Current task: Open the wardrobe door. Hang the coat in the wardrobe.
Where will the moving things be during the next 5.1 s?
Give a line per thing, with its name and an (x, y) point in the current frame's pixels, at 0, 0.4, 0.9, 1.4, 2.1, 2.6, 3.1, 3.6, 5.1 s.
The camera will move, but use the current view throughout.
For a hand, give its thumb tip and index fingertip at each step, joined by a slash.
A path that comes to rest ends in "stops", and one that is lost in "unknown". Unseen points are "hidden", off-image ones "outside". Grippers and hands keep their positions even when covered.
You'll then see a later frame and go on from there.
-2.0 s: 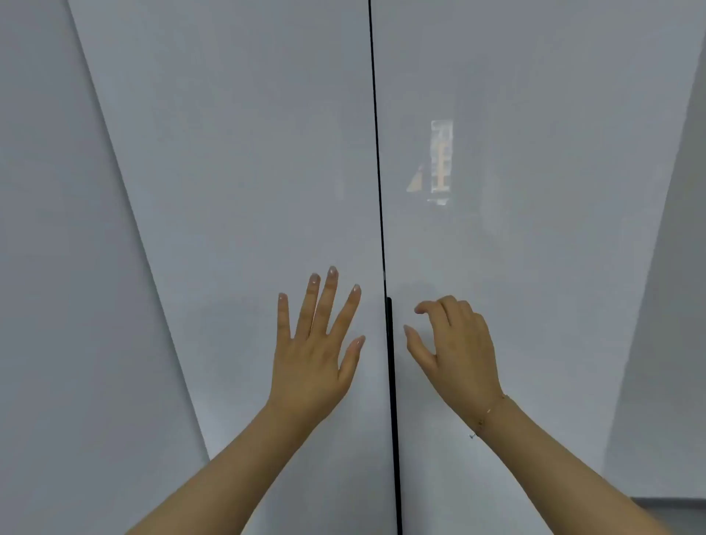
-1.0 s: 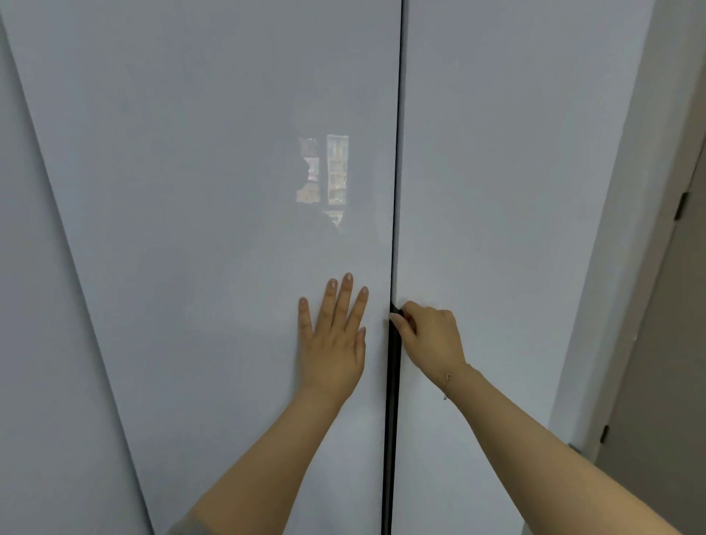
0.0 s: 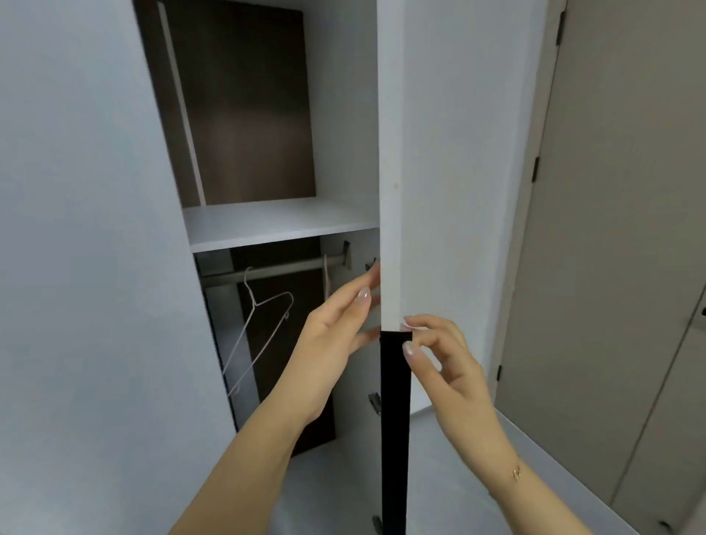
white wardrobe door with black handle: (393, 265) (427, 271) (445, 292) (445, 292) (445, 292) (445, 292) hidden hidden hidden
plain white wardrobe door: (99, 298) (99, 298) (99, 298) (99, 298) (55, 265) outside outside outside hidden
left hand: (368, 296)/(382, 266) (527, 316)/(520, 274) (406, 367)/(392, 321) (164, 365)/(130, 323) (69, 356)/(14, 325) outside outside unknown
right hand: (405, 347)/(397, 350) (533, 345)/(516, 318) (504, 387)/(522, 333) (222, 342)/(226, 311) (192, 280)/(177, 289) (105, 368)/(87, 385) outside outside unknown

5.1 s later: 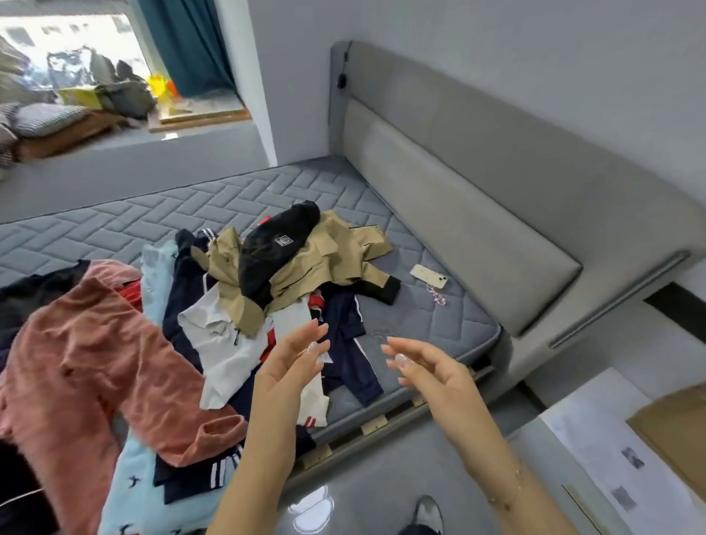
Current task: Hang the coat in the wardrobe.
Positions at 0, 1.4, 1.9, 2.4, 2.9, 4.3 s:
khaki and black coat: (298, 259) (280, 224) (256, 205) (266, 190) (292, 243) hidden
left hand: (318, 348)/(325, 324) (255, 256)/(232, 262) (236, 234)/(239, 236) (225, 200)/(228, 203) (216, 208)/(220, 206) unknown
right hand: (396, 360)/(384, 344) (268, 226)/(264, 223) (267, 229)/(272, 239) (269, 204)/(266, 199) (237, 245)/(224, 223) unknown

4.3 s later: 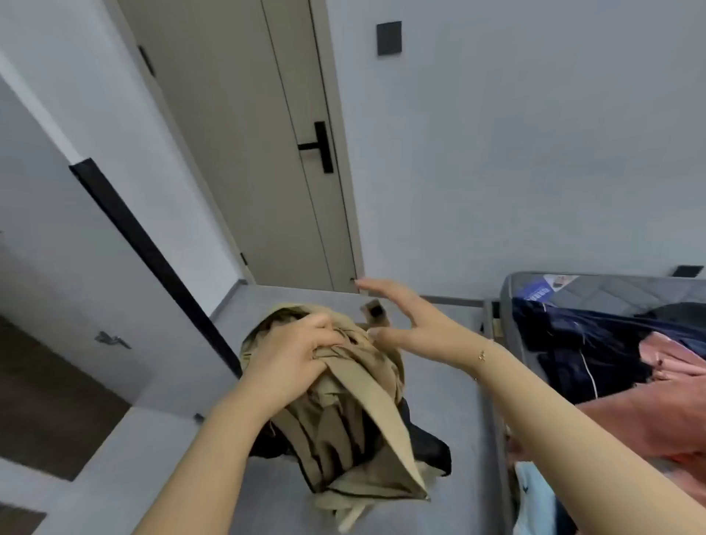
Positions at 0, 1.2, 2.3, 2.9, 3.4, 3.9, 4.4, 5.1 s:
khaki and black coat: (342, 408) (86, 490) outside outside outside outside outside outside
left hand: (340, 354)/(359, 349) outside unknown
right hand: (368, 331)/(355, 284) (97, 285)/(74, 285) outside outside outside outside outside outside

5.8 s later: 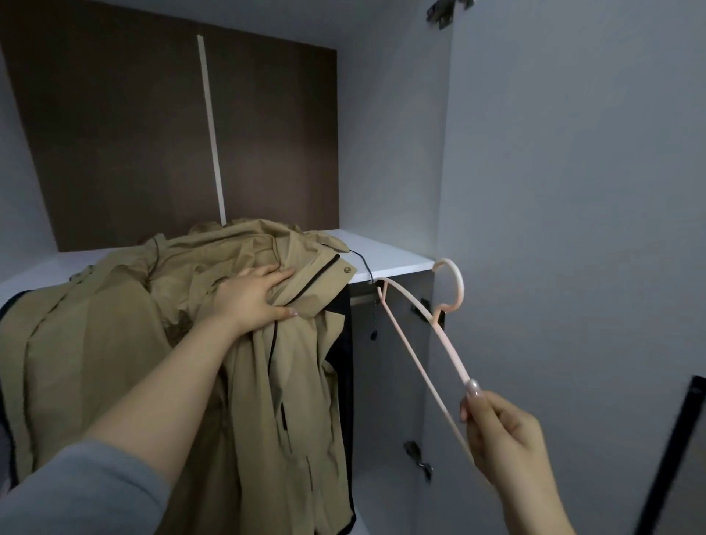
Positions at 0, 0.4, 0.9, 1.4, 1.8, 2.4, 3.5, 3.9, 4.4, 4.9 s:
khaki and black coat: (199, 375) (217, 376) (197, 348) (213, 329) (212, 323) (169, 361) outside outside outside outside
pink plastic hanger: (434, 347) (438, 311) (306, 156) (223, 222) (236, 206) (269, 233) (483, 438) outside outside outside
left hand: (299, 307)/(293, 264) (299, 310)/(294, 265) (295, 313)/(295, 268) (152, 253)/(112, 240) (133, 238)/(146, 245) (162, 205)/(169, 237) outside outside outside outside
right hand: (468, 383)/(461, 430) (491, 346)/(485, 398) (336, 181)/(327, 200) (245, 216)/(250, 232) (263, 198)/(268, 215) (294, 223)/(292, 243) outside outside outside outside

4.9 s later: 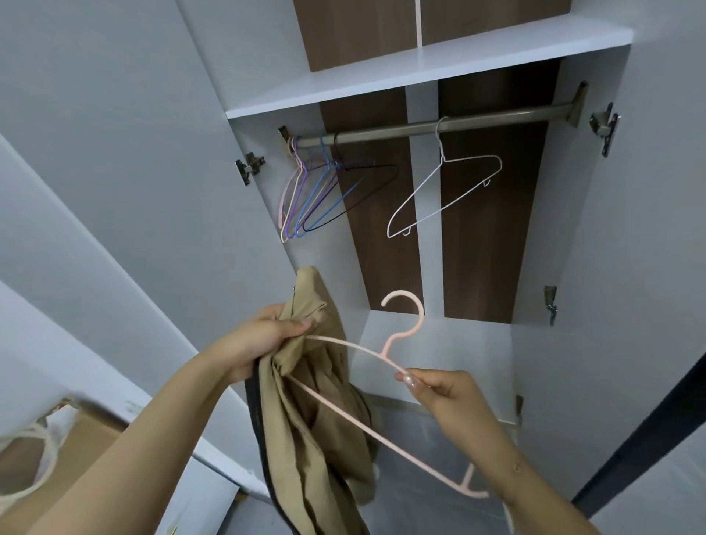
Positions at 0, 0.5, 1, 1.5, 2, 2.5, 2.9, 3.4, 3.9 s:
khaki and black coat: (309, 419) (355, 444) (345, 399) (277, 416) (217, 432) (263, 483) (330, 433) (345, 387) (338, 380)
pink plastic hanger: (377, 386) (357, 368) (319, 267) (230, 301) (199, 296) (168, 422) (282, 372) (318, 282) (305, 284)
left hand: (310, 325)/(319, 328) (346, 350)/(319, 357) (290, 258)/(296, 280) (193, 287)/(210, 290) (159, 288)/(180, 300) (126, 420)/(156, 404) (261, 371)/(241, 389) (287, 283)/(284, 292) (281, 273)/(285, 271)
right hand: (402, 377)/(390, 380) (389, 362)/(378, 368) (434, 388)/(436, 357) (469, 282)/(460, 298) (273, 434)/(287, 413) (352, 335)/(358, 345) (369, 268)/(384, 290) (439, 270)/(437, 244) (399, 275)/(402, 281)

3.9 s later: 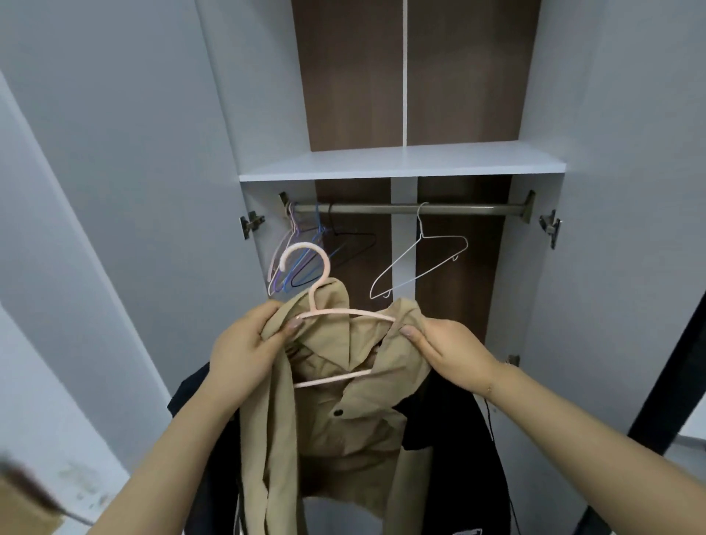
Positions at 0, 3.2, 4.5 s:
khaki and black coat: (342, 425) (382, 210) (386, 237)
pink plastic hanger: (320, 331) (387, 143) hidden
left hand: (301, 319)/(302, 319) (374, 158)/(378, 158) (348, 335)/(359, 348)
right hand: (401, 329)/(398, 336) (440, 134)/(428, 136) (379, 358)/(384, 360)

